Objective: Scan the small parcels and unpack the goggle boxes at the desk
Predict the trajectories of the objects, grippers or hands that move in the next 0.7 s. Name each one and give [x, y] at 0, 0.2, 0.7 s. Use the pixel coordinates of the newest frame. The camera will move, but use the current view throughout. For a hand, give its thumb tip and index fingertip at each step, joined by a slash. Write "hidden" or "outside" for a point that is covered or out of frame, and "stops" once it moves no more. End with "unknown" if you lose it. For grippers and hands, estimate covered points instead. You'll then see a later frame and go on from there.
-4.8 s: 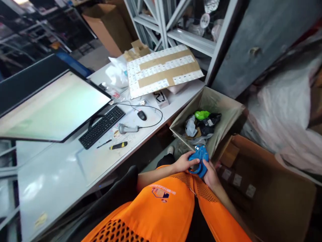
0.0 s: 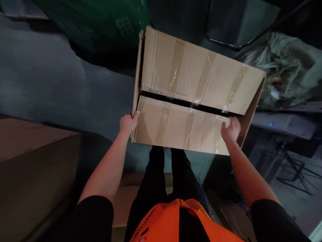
empty cardboard box with loose flaps: [194, 99] [194, 101] [193, 118]
left hand: [135, 112]/[133, 120] [133, 112]/[132, 120] [139, 121]/[136, 119]
right hand: [222, 124]/[226, 118] [203, 113]/[205, 110] [228, 203]/[221, 192]

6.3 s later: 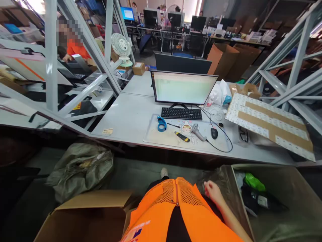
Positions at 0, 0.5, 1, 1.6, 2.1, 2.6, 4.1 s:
right hand: [203, 179]/[207, 188] [216, 148]/[215, 148] [210, 133]/[215, 130] stops

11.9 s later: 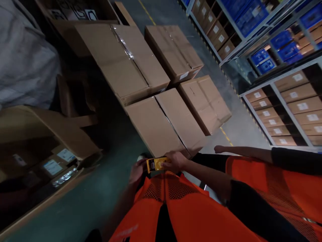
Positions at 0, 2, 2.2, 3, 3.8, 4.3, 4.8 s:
yellow tape dispenser: [157, 164] [172, 130] [173, 130] [174, 125] [198, 108] [197, 112] [201, 110]
large taped cardboard carton: [165, 124] [165, 124] [165, 124] [165, 124] [165, 124] [159, 125] [157, 124]
right hand: [162, 165]/[165, 161] [172, 129]/[176, 127] [174, 129]/[175, 127] [175, 123]/[177, 121] [201, 107]/[201, 106] [198, 110]/[198, 110] [203, 107]/[204, 108]

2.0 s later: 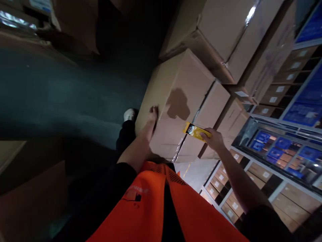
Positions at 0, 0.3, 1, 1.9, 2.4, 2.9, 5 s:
yellow tape dispenser: [197, 132] [195, 131] [200, 127] [221, 134] [219, 136] [224, 139] [231, 146]
large taped cardboard carton: [182, 108] [182, 108] [182, 108] [182, 108] [181, 109] [185, 106] [189, 119]
right hand: [200, 133]/[202, 133] [199, 133]/[200, 131] [204, 127]/[203, 126] [224, 135]/[224, 135] [222, 136]/[220, 135] [232, 141]/[226, 139] [235, 151]/[231, 150]

